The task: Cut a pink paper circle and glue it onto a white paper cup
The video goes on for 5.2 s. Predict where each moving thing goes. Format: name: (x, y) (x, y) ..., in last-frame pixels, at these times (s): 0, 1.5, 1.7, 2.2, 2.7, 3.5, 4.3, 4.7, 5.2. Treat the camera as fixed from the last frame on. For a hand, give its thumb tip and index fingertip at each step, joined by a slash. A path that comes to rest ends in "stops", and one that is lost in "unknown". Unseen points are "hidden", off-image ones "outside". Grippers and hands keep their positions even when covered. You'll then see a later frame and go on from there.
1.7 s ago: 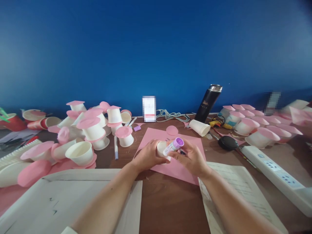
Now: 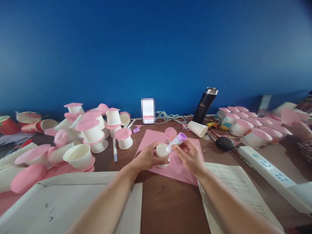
purple and white glue stick: (176, 142) (175, 143) (177, 141) (175, 145) (175, 142) (176, 140) (172, 144) (176, 140) (180, 137)
right hand: (174, 145)/(173, 142) (172, 147)/(171, 141) (173, 145)/(173, 138) (172, 150)/(171, 142) (172, 145)/(171, 142) (173, 143)/(173, 142) (169, 149)/(169, 147) (173, 143)/(174, 143) (177, 140)/(175, 140)

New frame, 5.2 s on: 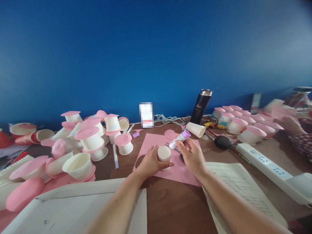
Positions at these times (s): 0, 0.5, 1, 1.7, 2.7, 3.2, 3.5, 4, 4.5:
purple and white glue stick: (180, 139) (182, 139) (179, 142) (178, 142) (179, 142) (181, 139) (180, 140) (174, 147) (180, 140)
right hand: (177, 142)/(175, 142) (180, 139)/(177, 139) (175, 144)/(176, 146) (174, 145)/(176, 147) (175, 145)/(177, 147) (182, 136)/(180, 140) (180, 138)/(177, 139) (171, 151)/(173, 149) (176, 143)/(179, 144)

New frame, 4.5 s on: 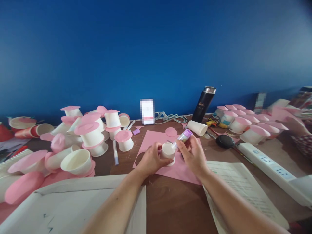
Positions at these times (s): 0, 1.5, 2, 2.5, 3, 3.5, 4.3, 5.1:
purple and white glue stick: (182, 138) (176, 143) (170, 141) (171, 143) (169, 141) (167, 140) (170, 141) (182, 141)
left hand: (171, 161)/(164, 149) (170, 149)/(165, 139) (165, 145)/(162, 141) (166, 147)/(163, 142) (164, 145)/(161, 142) unknown
right hand: (178, 141)/(181, 142) (179, 145)/(175, 138) (182, 140)/(177, 132) (182, 138)/(179, 143) (180, 141)/(176, 138) (181, 141)/(176, 133) (180, 141)/(177, 143) (179, 143)/(180, 143)

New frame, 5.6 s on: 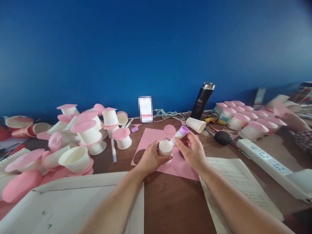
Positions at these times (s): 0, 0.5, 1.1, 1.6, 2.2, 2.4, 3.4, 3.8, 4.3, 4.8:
purple and white glue stick: (179, 136) (182, 136) (178, 137) (179, 141) (183, 136) (175, 143) (167, 140) (167, 139) (167, 137) (170, 137)
right hand: (175, 140)/(178, 139) (177, 137)/(181, 139) (173, 141)/(177, 140) (176, 144)/(176, 141) (178, 140)/(181, 138) (172, 146)/(174, 144) (167, 146)/(165, 142) (167, 144)/(167, 139) stops

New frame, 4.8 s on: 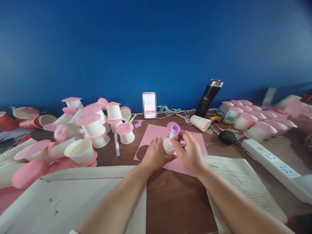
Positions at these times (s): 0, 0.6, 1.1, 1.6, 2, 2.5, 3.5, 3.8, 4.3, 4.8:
purple and white glue stick: (174, 134) (196, 127) (179, 136) (185, 132) (178, 136) (180, 134) (181, 136) (182, 136) (181, 133) (183, 132)
left hand: (174, 154)/(167, 144) (172, 151)/(162, 141) (169, 149)/(160, 141) (170, 149)/(160, 141) (170, 150)/(160, 141) (170, 150)/(160, 141) (173, 150)/(167, 138) (171, 153)/(167, 136) (175, 152)/(167, 142) (175, 152)/(166, 143)
right hand: (173, 140)/(174, 135) (193, 128)/(190, 129) (176, 140)/(178, 137) (181, 136)/(182, 133) (175, 140)/(178, 138) (176, 138)/(179, 136) (184, 132)/(183, 133) (184, 131)/(182, 133) (180, 135)/(179, 134) (180, 135)/(180, 133)

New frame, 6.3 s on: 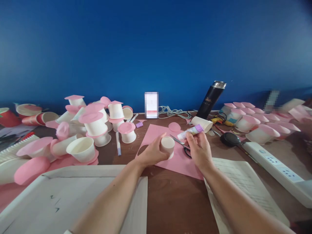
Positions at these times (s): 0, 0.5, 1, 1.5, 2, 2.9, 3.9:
purple and white glue stick: (190, 132) (184, 136) (189, 133) (185, 136) (188, 133) (186, 134) (184, 136)
left hand: (170, 154)/(168, 136) (174, 152)/(166, 141) (178, 155)/(166, 139) (176, 155)/(170, 142) (177, 154)/(168, 141) (176, 152)/(166, 142) (174, 152)/(164, 142)
right hand: (187, 133)/(188, 135) (180, 139)/(182, 139) (185, 135)/(187, 136) (181, 140)/(183, 139) (184, 135)/(188, 137) (180, 138)/(184, 137) (178, 140)/(183, 139)

